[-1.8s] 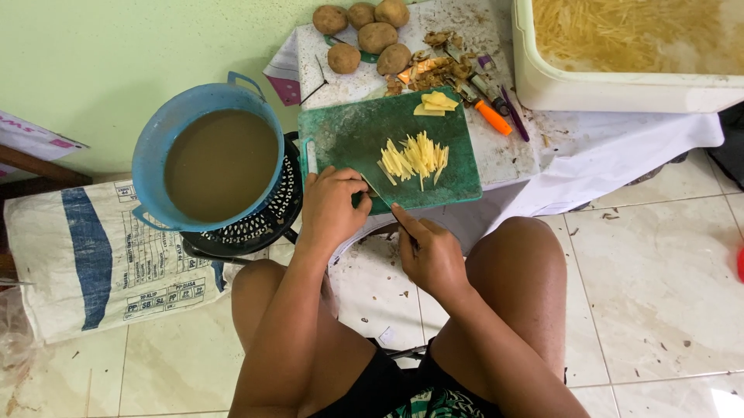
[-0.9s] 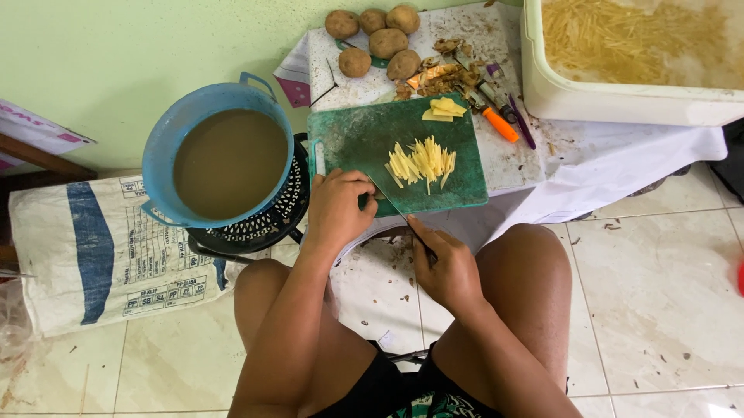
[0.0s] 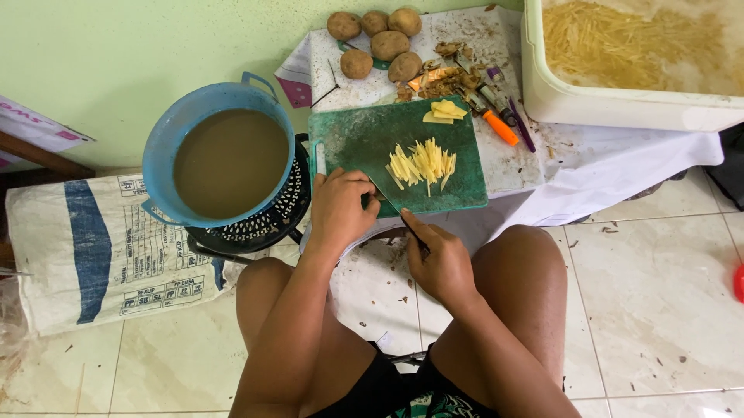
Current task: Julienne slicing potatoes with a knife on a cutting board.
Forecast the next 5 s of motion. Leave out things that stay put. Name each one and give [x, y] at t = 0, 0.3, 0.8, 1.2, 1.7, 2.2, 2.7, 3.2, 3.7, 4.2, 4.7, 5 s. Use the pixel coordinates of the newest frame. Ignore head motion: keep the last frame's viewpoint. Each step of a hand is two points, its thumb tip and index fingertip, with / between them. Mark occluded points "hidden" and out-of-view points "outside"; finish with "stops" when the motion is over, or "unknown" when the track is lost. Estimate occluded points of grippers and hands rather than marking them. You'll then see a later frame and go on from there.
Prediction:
black-handled kitchen knife: [400, 212] [409, 220] [407, 219] [414, 214] [416, 214] [402, 218] [401, 217] [405, 219] [404, 220] [402, 218] [396, 214] [406, 220]
right hand: [416, 239]/[404, 210] [428, 250]/[419, 223] [426, 247]/[415, 218] [431, 241]/[420, 212] [427, 239]/[419, 208] [416, 243]/[404, 212] [416, 242]/[404, 214] [420, 246]/[408, 218] [418, 246]/[407, 218] [418, 244]/[406, 215] [411, 238]/[400, 210] [422, 250]/[413, 222]

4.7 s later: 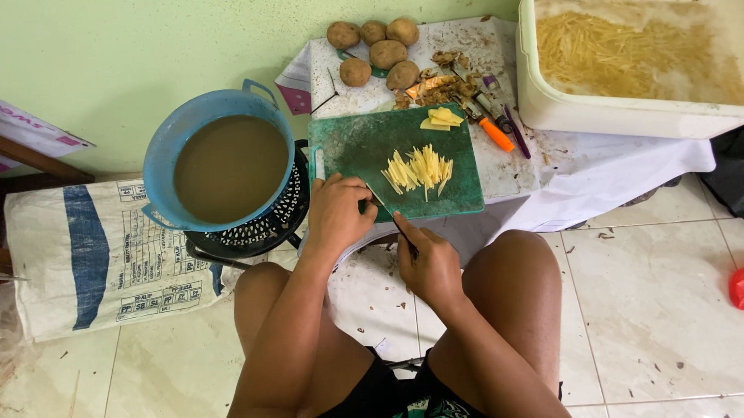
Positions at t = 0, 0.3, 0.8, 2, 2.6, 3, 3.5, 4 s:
right hand: [407, 240]/[396, 213] [419, 251]/[409, 224] [416, 250]/[406, 222] [418, 244]/[406, 214] [414, 248]/[401, 218] [409, 243]/[398, 216] stops

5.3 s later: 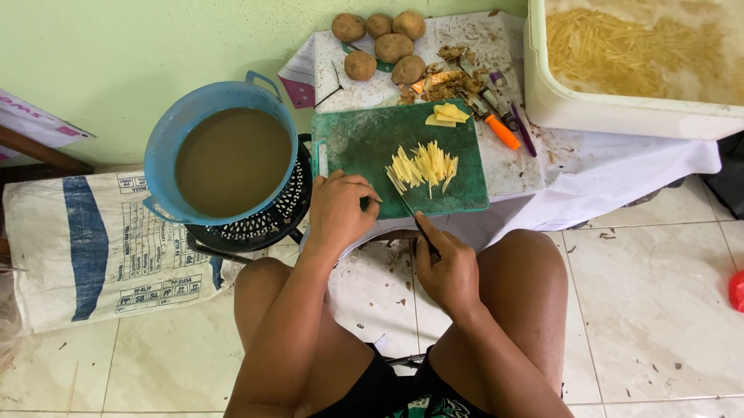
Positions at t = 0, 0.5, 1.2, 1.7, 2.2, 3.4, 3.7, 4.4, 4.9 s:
black-handled kitchen knife: [414, 215] [398, 220] [394, 218] [396, 219] [394, 217] [399, 221] [398, 221] [398, 222] [411, 222]
right hand: [426, 241]/[418, 211] [413, 246]/[404, 217] [409, 243]/[399, 214] [412, 245]/[400, 217] [409, 243]/[398, 216] [415, 249]/[406, 221] [415, 248]/[406, 219] [413, 248]/[402, 220] [428, 250]/[418, 222]

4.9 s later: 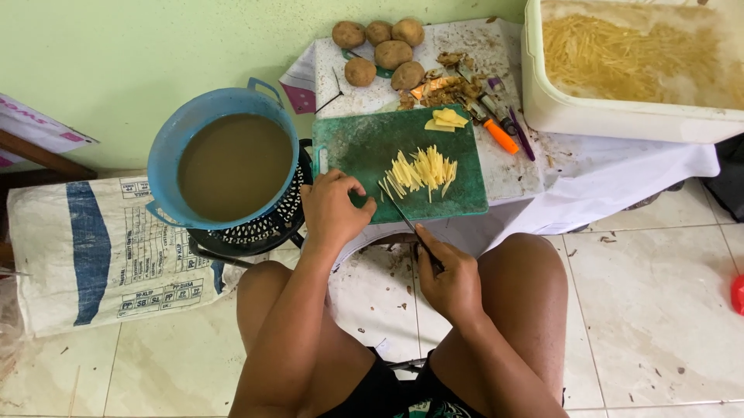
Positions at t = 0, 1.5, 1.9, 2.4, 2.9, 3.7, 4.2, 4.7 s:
black-handled kitchen knife: [409, 224] [409, 218] [427, 207] [430, 209] [407, 223] [402, 227] [407, 226] [409, 219]
left hand: [369, 198]/[362, 198] [355, 185]/[355, 183] [354, 184]/[354, 181] [364, 182]/[362, 176] [397, 172]/[397, 161] [439, 127]/[437, 125] [444, 122]/[435, 129] [442, 105]/[428, 108]
right hand: [426, 252]/[416, 224] [422, 244]/[416, 219] [439, 233]/[434, 207] [441, 238]/[438, 212] [411, 246]/[408, 217] [402, 236]/[399, 212] [408, 237]/[406, 212] [412, 236]/[409, 211]

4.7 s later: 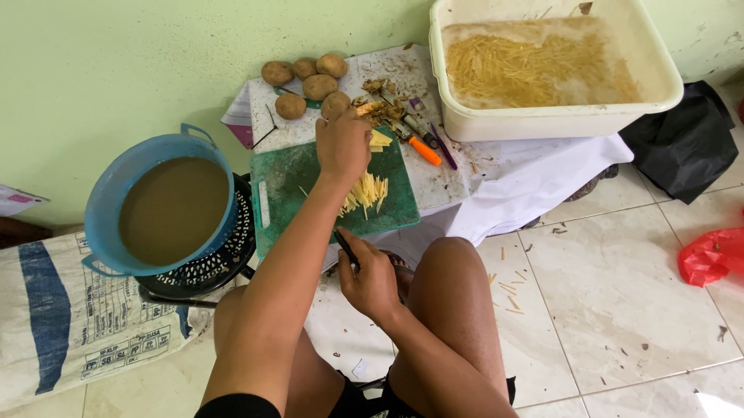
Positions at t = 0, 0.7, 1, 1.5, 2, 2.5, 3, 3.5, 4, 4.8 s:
black-handled kitchen knife: [339, 237] [341, 224] [344, 227] [334, 233] [330, 236] [326, 239] [323, 240] stops
thin potato slice: hidden [277, 188] [294, 207] [296, 205] [307, 206] [304, 211] stops
left hand: [367, 128]/[355, 132] [278, 188]/[280, 185] [283, 205]/[288, 201] [290, 213]/[294, 204] [302, 215]/[305, 207] [301, 218]/[306, 215] [302, 226]/[304, 225] stops
right hand: [344, 252]/[339, 229] [352, 247]/[348, 223] [355, 249]/[350, 228] [348, 258]/[340, 231] [344, 261]/[331, 232] [343, 265]/[326, 237] [341, 266]/[325, 241] stops

